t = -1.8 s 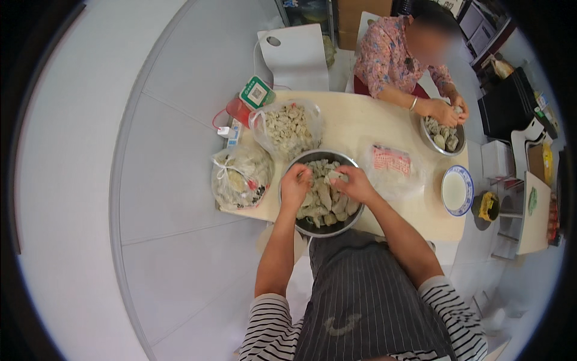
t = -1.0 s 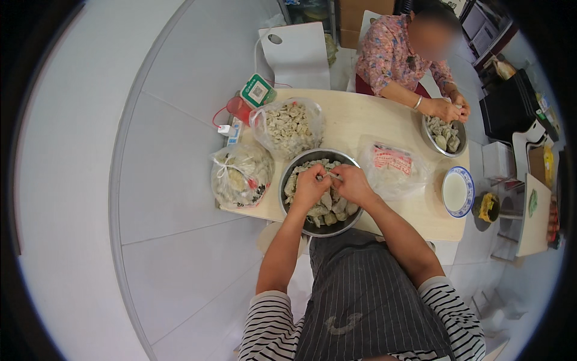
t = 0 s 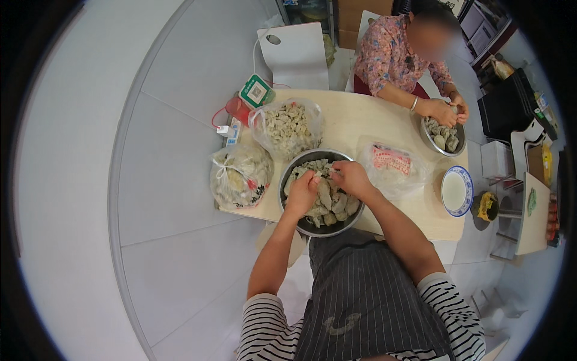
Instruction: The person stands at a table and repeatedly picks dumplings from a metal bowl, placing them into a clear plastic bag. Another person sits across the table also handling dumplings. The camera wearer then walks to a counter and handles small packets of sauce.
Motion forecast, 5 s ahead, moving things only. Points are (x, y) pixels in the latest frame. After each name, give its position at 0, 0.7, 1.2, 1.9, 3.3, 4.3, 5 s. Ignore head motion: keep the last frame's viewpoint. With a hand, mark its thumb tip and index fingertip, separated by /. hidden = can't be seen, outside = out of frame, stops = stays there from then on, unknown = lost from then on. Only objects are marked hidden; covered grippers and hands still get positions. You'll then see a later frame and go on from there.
pale dumpling piece: (317, 179) (331, 177) (306, 176) hidden hidden hidden hidden
green cloth: (531, 201) (531, 201) (531, 201) (531, 201) (531, 201) (528, 128) (532, 83)
left hand: (318, 181)/(315, 182) (329, 182)/(324, 180) (302, 178)/(300, 176) (299, 184)/(293, 174) (472, 257)/(476, 254) (529, 125)/(526, 126) (529, 79)/(531, 78)
right hand: (334, 174)/(335, 168) (327, 179)/(325, 172) (309, 178)/(306, 177) (331, 187)/(331, 174) (493, 256)/(493, 253) (527, 132)/(521, 128) (534, 85)/(530, 83)

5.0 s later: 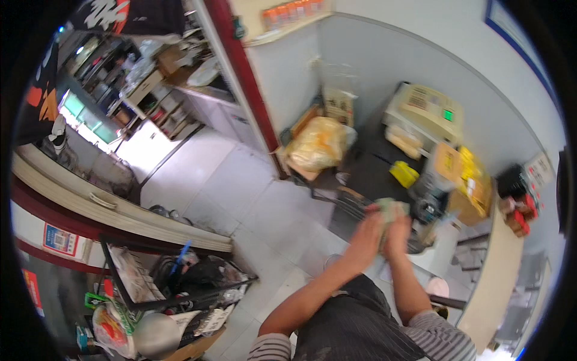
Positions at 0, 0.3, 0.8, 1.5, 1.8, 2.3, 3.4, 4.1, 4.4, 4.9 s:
green cloth: (388, 213) (377, 183) hidden hidden hidden hidden hidden hidden hidden hidden
white foam box lid: hidden hidden (133, 105) (133, 105) (133, 105) (133, 105) (141, 87) (144, 97) (153, 95) (141, 87)
left hand: (378, 238)/(382, 221) (290, 203)/(296, 197) (183, 167)/(185, 167) (140, 178)/(141, 180) (127, 165)/(127, 167) (127, 109)/(127, 109) (134, 101)/(136, 103) (131, 103)/(133, 106) (137, 102)/(141, 103) (135, 87)/(137, 84)
right hand: (395, 207)/(384, 211) (346, 178)/(347, 161) (203, 141)/(204, 140) (150, 78)/(152, 78) (144, 59)/(144, 58) (123, 103)/(124, 104) (122, 93)/(124, 90) (149, 90)/(149, 90) (131, 79)/(131, 78) (136, 84)/(136, 83)

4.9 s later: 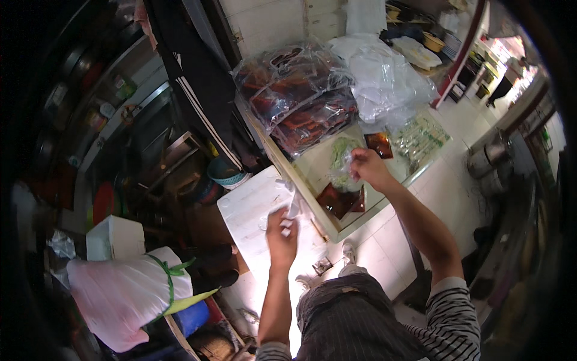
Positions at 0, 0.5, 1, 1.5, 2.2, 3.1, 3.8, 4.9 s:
clear plastic carrier bag: hidden hidden hidden (293, 204) (335, 260) (418, 166) (382, 160) (358, 176)
left hand: (292, 223)/(283, 211) (331, 174)/(326, 174) (288, 227)/(273, 214) (292, 221)/(288, 222) (381, 286)/(376, 278) (412, 172)/(407, 182) (377, 164)/(381, 176) (348, 186)/(343, 201)
right hand: (350, 164)/(348, 163) (353, 155)/(346, 149) (377, 148)/(375, 141) (382, 190)/(379, 187) (366, 248)/(359, 249) (430, 182)/(430, 168) (392, 170)/(387, 173) (364, 171)/(364, 177)

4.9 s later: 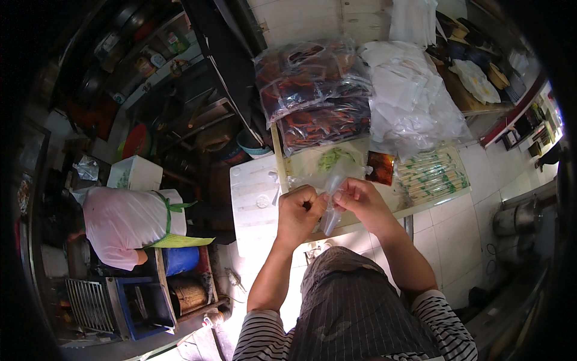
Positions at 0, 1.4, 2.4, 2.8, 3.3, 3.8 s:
tied bag of noodles and greens: (332, 162) (390, 154) (352, 156) stops
clear plastic carrier bag: (334, 191) (334, 162) (327, 175) (337, 178) (338, 171) (349, 152)
red chili oil packet: (380, 167) (380, 167) (389, 148) (336, 162) stops
left hand: (322, 197)/(312, 208) (317, 174)/(319, 165) (302, 184)/(309, 173) (302, 185)/(308, 174) (295, 187)/(301, 176) (307, 162)/(308, 152)
right hand: (340, 189)/(341, 195) (378, 147)/(372, 140) (380, 155)/(379, 149) (361, 150)/(364, 146) (363, 154)/(367, 152) (382, 175)/(381, 166)

